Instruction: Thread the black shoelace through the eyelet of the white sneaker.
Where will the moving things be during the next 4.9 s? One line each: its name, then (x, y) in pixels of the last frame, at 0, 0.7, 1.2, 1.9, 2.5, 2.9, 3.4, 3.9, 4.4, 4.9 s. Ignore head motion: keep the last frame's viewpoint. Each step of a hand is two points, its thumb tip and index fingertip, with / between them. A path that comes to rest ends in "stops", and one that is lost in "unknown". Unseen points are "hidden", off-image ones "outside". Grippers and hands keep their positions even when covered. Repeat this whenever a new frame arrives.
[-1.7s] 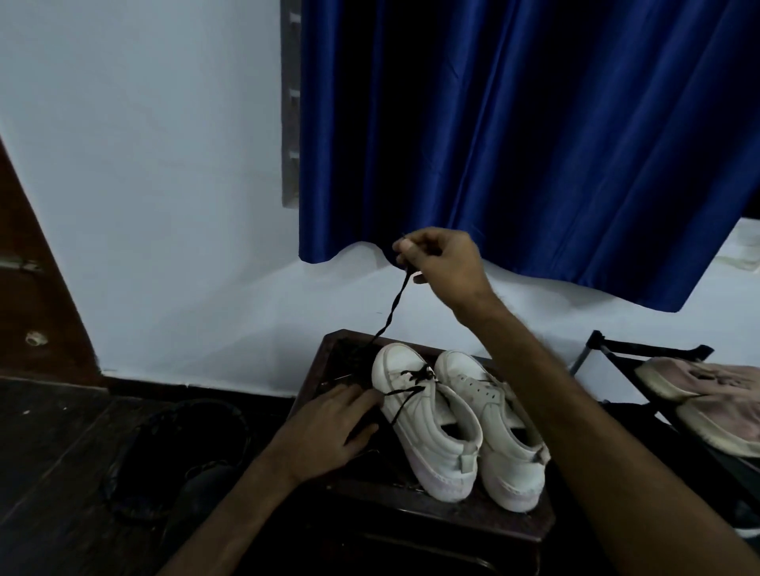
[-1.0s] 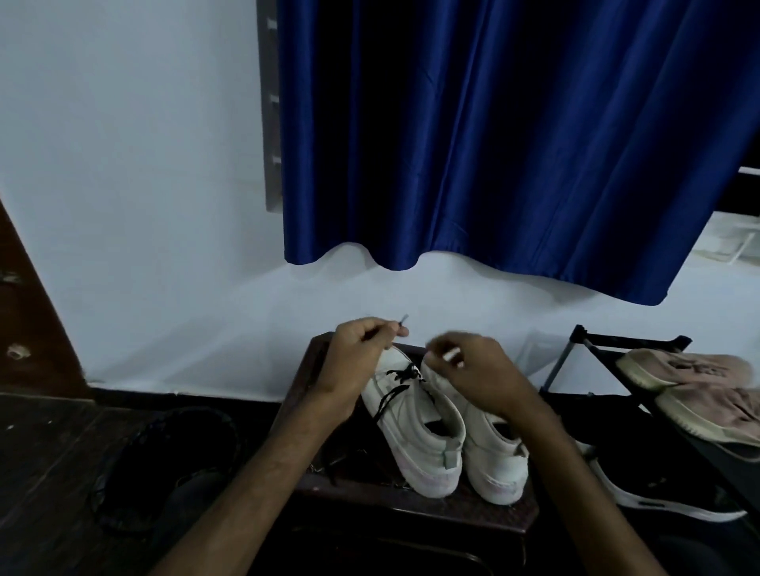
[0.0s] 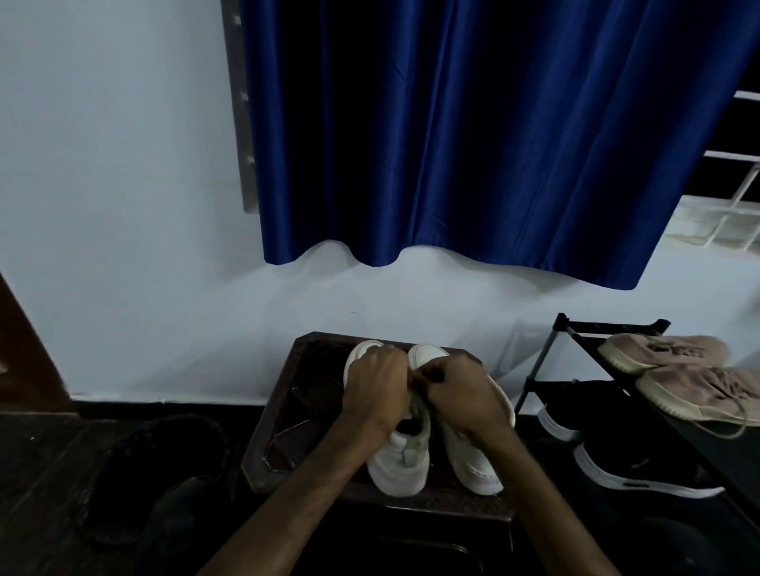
white sneaker: (398, 428) (363, 418) (384, 418) (389, 416) (404, 399) (440, 391) (458, 387) (434, 363) stops
black shoelace: (397, 372) (387, 371) (383, 386) (386, 375) (381, 374) (383, 379) (382, 374) (376, 369) (371, 341) (386, 251)
left hand: (396, 365)/(405, 358) (380, 382)/(379, 379) (378, 392)/(379, 376) (378, 395)/(376, 376) (357, 383)/(367, 381) (378, 356)/(387, 345) (350, 365)/(352, 377) (324, 364)/(334, 393) (338, 197)/(346, 223) (373, 86)/(386, 46)
right hand: (417, 378)/(415, 387) (393, 389)/(390, 388) (398, 424)/(402, 434) (397, 389)/(402, 378) (391, 401)/(396, 396) (410, 439)/(408, 431) (404, 411)/(401, 393) (398, 382)/(398, 385) (420, 227)/(400, 216) (439, 77)/(419, 81)

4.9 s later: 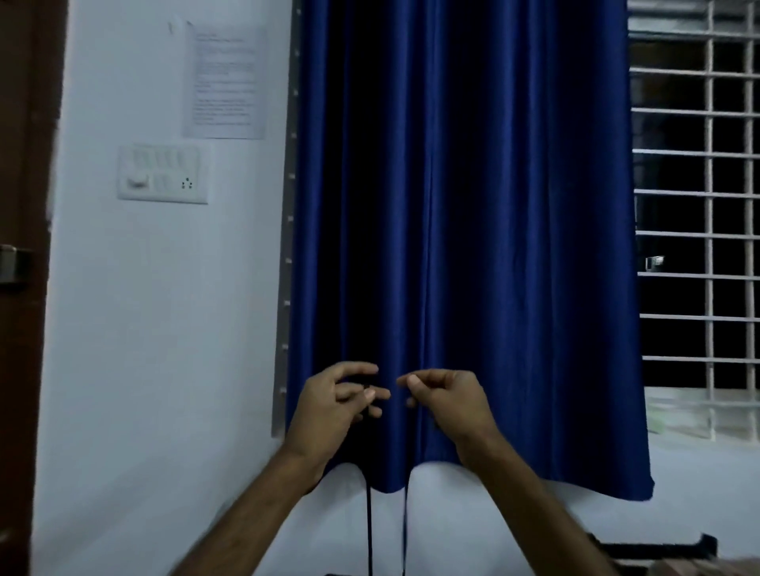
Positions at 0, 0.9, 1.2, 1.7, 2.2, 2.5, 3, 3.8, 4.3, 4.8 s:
black shoelace: (387, 505) (395, 508) (392, 511) (394, 518) (380, 547) (385, 560) outside outside outside outside
left hand: (372, 391)/(379, 369) (402, 376)/(403, 373) (394, 373)/(397, 372) (374, 408)/(411, 440) (387, 473)/(397, 502) (386, 471)/(400, 484) (382, 472)/(378, 491) (398, 556)/(398, 553) outside outside
right hand: (412, 377)/(400, 380) (399, 364)/(397, 360) (402, 367)/(385, 371) (396, 399)/(387, 421) (404, 471)/(407, 479) (385, 468)/(367, 471) (387, 468)/(378, 515) (405, 554)/(383, 573) (412, 548)/(404, 562) outside

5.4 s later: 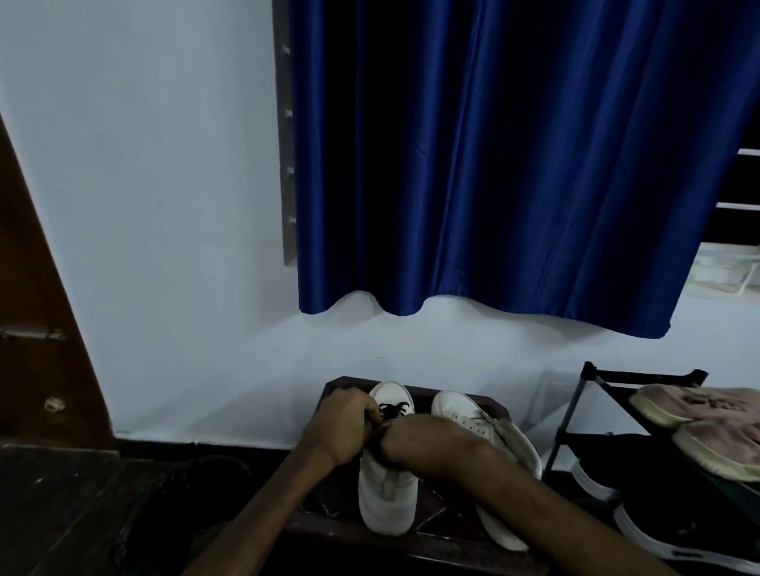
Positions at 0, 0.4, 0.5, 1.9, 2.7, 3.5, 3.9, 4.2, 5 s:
white sneaker: (388, 463) (388, 460) (388, 460) (386, 430) stops
white sneaker: (499, 457) (499, 457) (499, 457) (511, 448) (425, 476) stops
black shoelace: (392, 412) (391, 397) stops
black shoelace: hidden hidden hidden (384, 349) (443, 366) (471, 386) (490, 413) (480, 402) (460, 379)
left hand: (375, 423)/(384, 422) (384, 433)/(380, 433) (390, 430)/(381, 429) (383, 351)/(391, 342) (446, 366)/(456, 363) (422, 318)/(450, 313) (402, 294)/(417, 285) unknown
right hand: (400, 443)/(400, 447) (401, 446)/(413, 415) (403, 434)/(409, 428) (414, 402)/(411, 391) (446, 381)/(453, 379) (537, 402)/(535, 396) (625, 375)/(622, 359) unknown

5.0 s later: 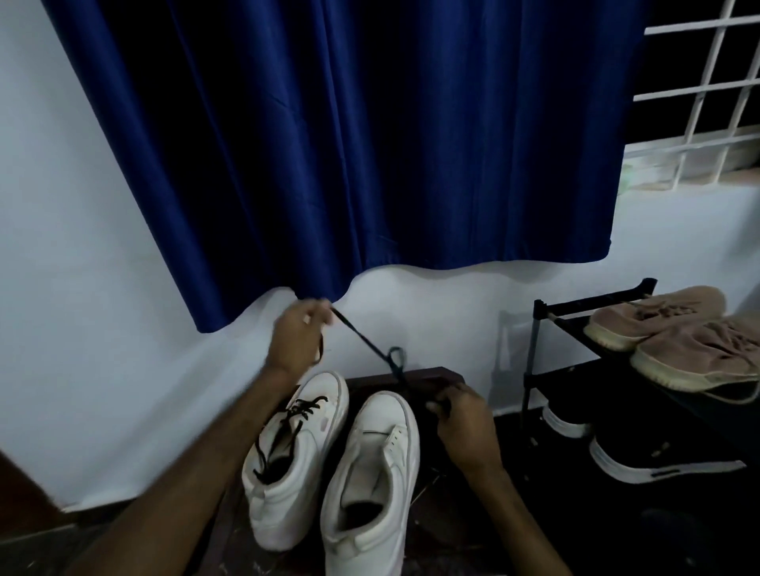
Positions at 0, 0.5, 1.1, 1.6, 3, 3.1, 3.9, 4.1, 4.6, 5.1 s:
white sneaker: (370, 485) (370, 485) (370, 485) (370, 485) (369, 499) (369, 499) (371, 500) (369, 501) (368, 497) (386, 501)
black shoelace: (395, 362) (351, 372) (420, 400) (410, 395) (391, 383) (392, 383) (393, 382) (395, 384) (389, 384) (384, 385)
left hand: (322, 303)/(330, 325) (203, 299)/(214, 298) (391, 355)/(385, 375) (382, 379)/(384, 383) (390, 424)/(394, 422) (391, 426)/(393, 426) (391, 426)/(390, 425) (380, 410)/(379, 410) (389, 432)/(367, 418) (360, 434)/(361, 437)
right hand: (435, 406)/(436, 406) (491, 379)/(479, 379) (436, 425)/(428, 434) (440, 399)/(423, 400) (410, 432)/(406, 432) (412, 433)/(410, 434) (412, 434)/(404, 413) (421, 405)/(402, 404) (391, 414)/(390, 415) (376, 422)/(375, 424)

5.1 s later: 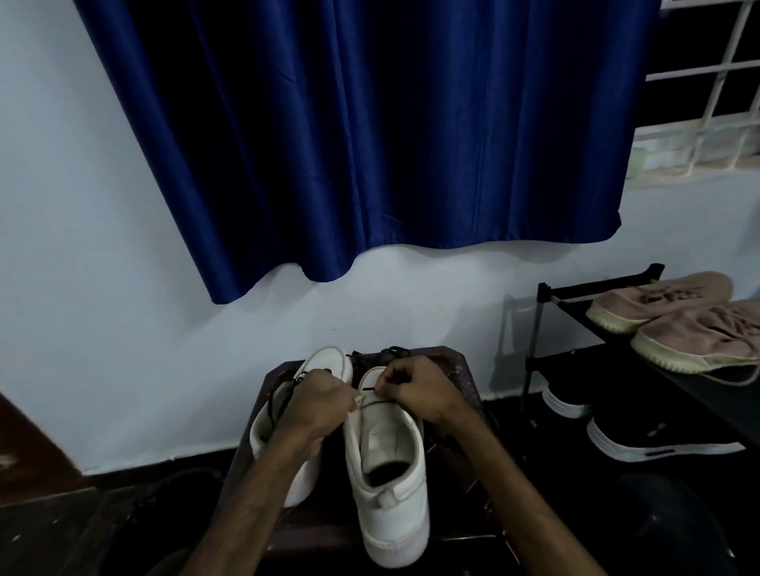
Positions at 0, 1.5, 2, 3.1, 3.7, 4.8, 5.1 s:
white sneaker: (386, 466) (402, 461) (403, 459) (404, 459) (406, 460) (406, 452) (406, 452)
black shoelace: (386, 359) (374, 374) (334, 378) (360, 397) (335, 343) (390, 378) (409, 383)
left hand: (362, 403)/(363, 406) (353, 401)/(360, 398) (256, 319)/(264, 308) (356, 331)/(343, 338) (314, 305)/(312, 320) (386, 386)/(374, 384) (387, 387)/(370, 389)
right hand: (377, 393)/(377, 395) (391, 420)/(396, 411) (388, 424)/(395, 413) (390, 420)/(424, 387) (390, 418)/(424, 387) (415, 343)/(401, 328) (437, 369)/(423, 362)

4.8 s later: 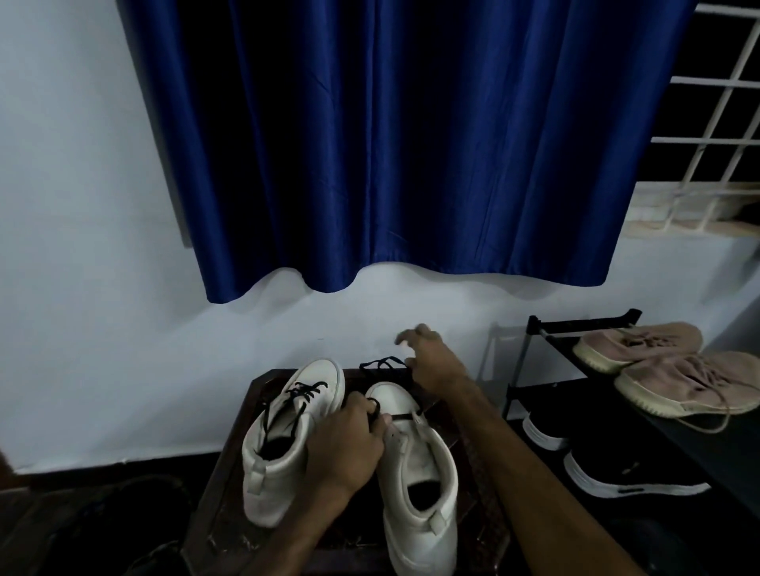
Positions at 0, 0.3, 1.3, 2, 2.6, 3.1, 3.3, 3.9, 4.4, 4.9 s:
white sneaker: (416, 477) (416, 477) (416, 477) (416, 477) (416, 477) (416, 477) (416, 477) (416, 477) (405, 464) (407, 470)
black shoelace: (389, 398) (405, 403) (394, 415) (393, 415) (391, 416) (392, 415) (390, 415) (392, 414) (382, 402) (349, 367)
left hand: (386, 406)/(371, 403) (387, 407)/(367, 407) (352, 369)/(348, 393) (368, 400)/(361, 404) (357, 397)/(360, 413) (358, 396)/(358, 405) (358, 396)/(356, 405) (356, 399)/(358, 406) (330, 374)/(344, 396) (328, 323)/(330, 344)
right hand: (410, 363)/(397, 346) (431, 391)/(416, 383) (452, 406)/(425, 382) (431, 409)/(425, 404) (435, 396)/(440, 391) (436, 373)/(433, 374) (444, 403)/(443, 400) (423, 418)/(417, 410) (415, 410)/(419, 399) (382, 413)/(385, 392)

